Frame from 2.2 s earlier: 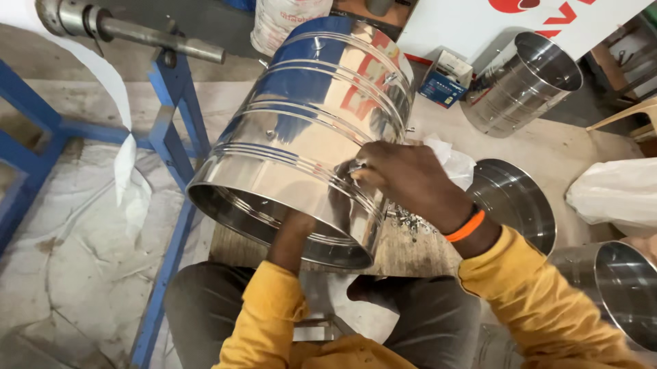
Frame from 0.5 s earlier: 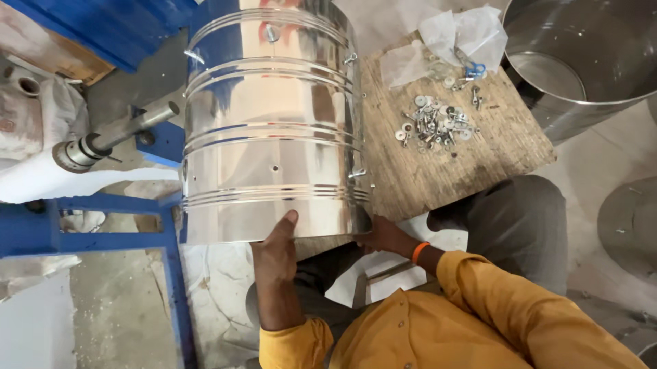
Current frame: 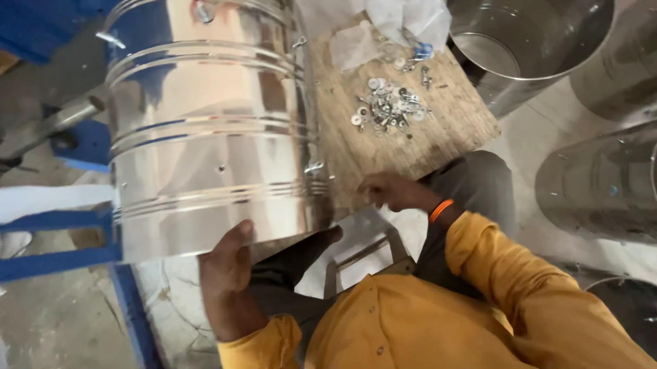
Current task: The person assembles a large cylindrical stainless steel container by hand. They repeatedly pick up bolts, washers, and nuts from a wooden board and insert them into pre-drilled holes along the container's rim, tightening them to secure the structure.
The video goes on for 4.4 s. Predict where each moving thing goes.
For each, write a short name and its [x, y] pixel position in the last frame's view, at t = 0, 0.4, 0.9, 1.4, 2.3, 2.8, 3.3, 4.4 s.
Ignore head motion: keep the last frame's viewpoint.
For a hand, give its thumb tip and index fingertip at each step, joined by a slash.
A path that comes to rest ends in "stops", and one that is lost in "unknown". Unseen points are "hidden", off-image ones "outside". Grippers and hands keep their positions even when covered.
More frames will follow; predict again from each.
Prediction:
large ribbed stainless steel container: [218, 128] [225, 127] [245, 143] stops
steel eye bolt: hidden hidden hidden hidden hidden hidden [432, 108] [414, 125]
left hand: [244, 228]/[241, 218] [265, 258]/[263, 238] [358, 262]/[353, 266] [395, 250]/[395, 258] [390, 249]/[386, 253] [390, 248]/[387, 249] [389, 247]/[386, 249] [386, 148]/[388, 149]
right hand: [370, 198]/[364, 193] [443, 131]/[440, 125] [432, 132]/[434, 121] [426, 129]/[420, 122] [459, 84]/[462, 87] [457, 112]/[456, 107] [439, 117]/[444, 107] [409, 140]/[402, 130]

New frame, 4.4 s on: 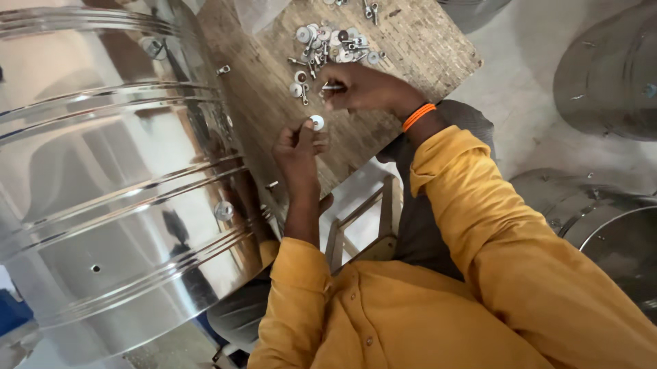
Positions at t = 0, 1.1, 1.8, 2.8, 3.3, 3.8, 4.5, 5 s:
large ribbed stainless steel container: [118, 174] [118, 174] [118, 174] [118, 174] [118, 174] [118, 174] [118, 174] [106, 195]
steel eye bolt: [333, 87] [350, 36] [354, 17] [328, 65] [326, 66] [333, 47] [323, 53] [111, 222]
flat round washer: [316, 122] [344, 38] hidden [323, 65] [329, 66] [332, 47] [320, 54] [113, 221]
small white washer: [296, 90] [296, 90] [301, 92] [324, 59] hidden hidden hidden hidden
left hand: [310, 122]/[314, 121] [328, 123]/[321, 117] [303, 97]/[296, 93] [316, 80]/[317, 61] [315, 76]/[310, 56] [313, 112]/[308, 105] [347, 222]/[343, 218] [201, 265]/[198, 268]
right hand: [330, 107]/[322, 96] [360, 35]/[362, 31] [366, 22]/[364, 21] [332, 69]/[333, 60] [338, 62]/[329, 42] [343, 48]/[337, 39] [332, 56]/[328, 45] [124, 215]/[114, 209]

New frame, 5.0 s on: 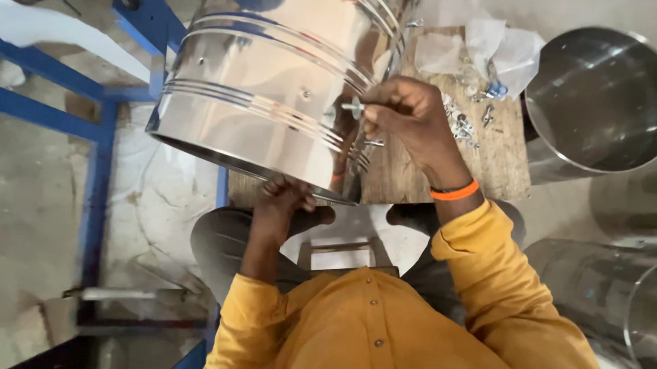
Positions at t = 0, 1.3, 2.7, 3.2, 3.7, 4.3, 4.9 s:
large ribbed stainless steel container: [282, 82] [294, 80] [287, 61] [288, 67] [286, 66] [292, 66] [292, 69]
steel eye bolt: [354, 107] [290, 104] [287, 100] [286, 103] stops
flat round washer: [357, 107] [285, 104] [282, 101] [283, 104] stops
left hand: [304, 186]/[302, 187] [314, 128]/[312, 124] [317, 127]/[317, 114] [312, 126]/[310, 111] [306, 138]/[306, 130] [318, 131]/[314, 126] [313, 127]/[312, 120]
right hand: [372, 110]/[369, 101] [300, 111]/[291, 94] [287, 110]/[298, 91] [292, 107]/[302, 99] stops

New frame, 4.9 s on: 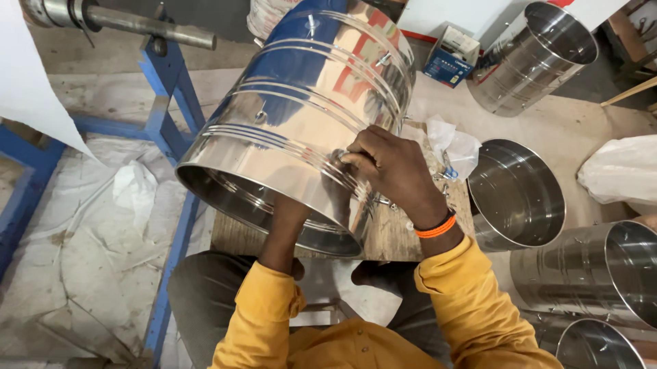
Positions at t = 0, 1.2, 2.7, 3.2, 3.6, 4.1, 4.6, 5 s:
steel eye bolt: [343, 158] [343, 154] [340, 161] [340, 165] [339, 157] [344, 155] [339, 154] [379, 212]
flat round washer: [340, 158] [339, 155] hidden hidden hidden hidden hidden [375, 210]
left hand: [325, 179]/[322, 173] [333, 156]/[347, 151] [342, 182]/[344, 155] [350, 192]/[339, 152] [335, 159]/[345, 151] [337, 155]/[352, 147] [348, 156]/[355, 156] [187, 166]/[229, 148]
right hand: [347, 160]/[355, 152] [341, 162]/[351, 151] [359, 166]/[345, 152] [359, 164]/[358, 156] [351, 170]/[354, 154] [352, 168]/[356, 149] [340, 155]/[359, 160] [391, 207]/[395, 201]

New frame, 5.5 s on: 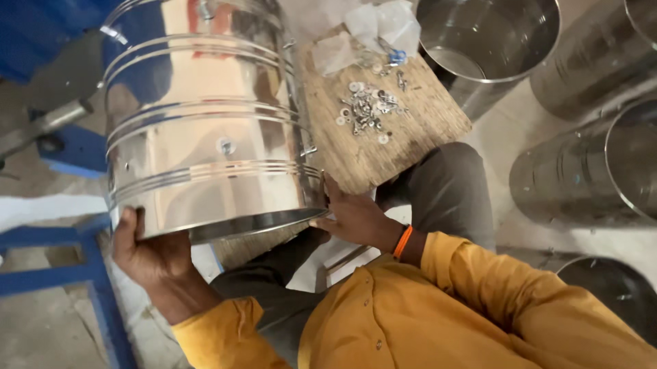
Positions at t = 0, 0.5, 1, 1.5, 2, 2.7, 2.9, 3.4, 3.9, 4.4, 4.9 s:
large ribbed stainless steel container: [210, 115] [212, 117] [203, 133] [195, 128] [221, 153] stops
left hand: [124, 209]/[129, 177] [230, 215]/[232, 189] [217, 228]/[223, 207] [239, 224]/[238, 214] [320, 243]/[317, 259] [359, 239]/[357, 240] [365, 239]/[362, 240] [367, 238]/[363, 238] [367, 237]/[363, 236] [373, 235]/[369, 232] [381, 183]/[377, 181]
right hand: [316, 223]/[329, 172] [310, 225]/[310, 214] [309, 231]/[314, 224] [361, 168]/[354, 161] [399, 133]/[403, 128] [386, 120]/[382, 111] [378, 123]/[368, 117] [377, 119]/[372, 113] [397, 90]/[395, 89] [387, 130]/[381, 126] [381, 138]/[381, 135]

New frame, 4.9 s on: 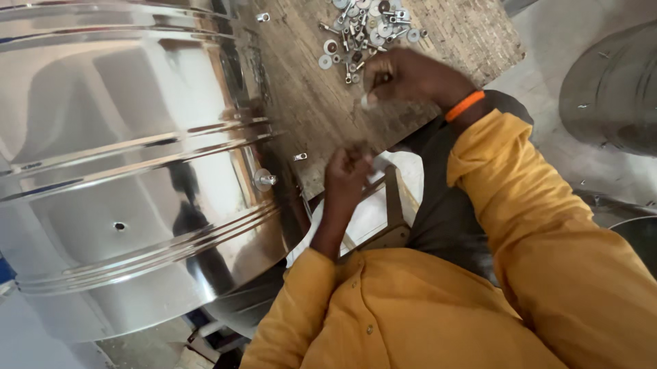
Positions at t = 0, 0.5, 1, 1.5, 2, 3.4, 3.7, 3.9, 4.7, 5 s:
large ribbed stainless steel container: [133, 164] [133, 164] [133, 164] [133, 164] [133, 164] [133, 164] [133, 164] [133, 164] [108, 184] [118, 177]
steel eye bolt: hidden hidden [397, 50] [358, 90] [356, 94] [400, 27] [405, 12] [387, 30] [84, 224] [37, 265]
flat round washer: [368, 100] [351, 129] [353, 118] [341, 95] [346, 97] [388, 29] [400, 15] [385, 28] [129, 180] [91, 222]
left hand: [370, 159]/[366, 154] [350, 133]/[352, 134] [351, 119]/[353, 123] [341, 98]/[342, 99] [348, 97]/[348, 101] [342, 52]/[333, 47] [399, 105]/[383, 81] [402, 192]/[394, 189] [149, 255]/[134, 246] [151, 229]/[141, 218]
right hand: [370, 97]/[369, 93] [366, 105]/[357, 98] [390, 59]/[396, 54] [365, 88]/[362, 79] [360, 94]/[363, 87] [413, 32]/[412, 24] [413, 20]/[416, 10] [397, 40]/[400, 31] [97, 213]/[83, 206] [52, 254]/[12, 252]

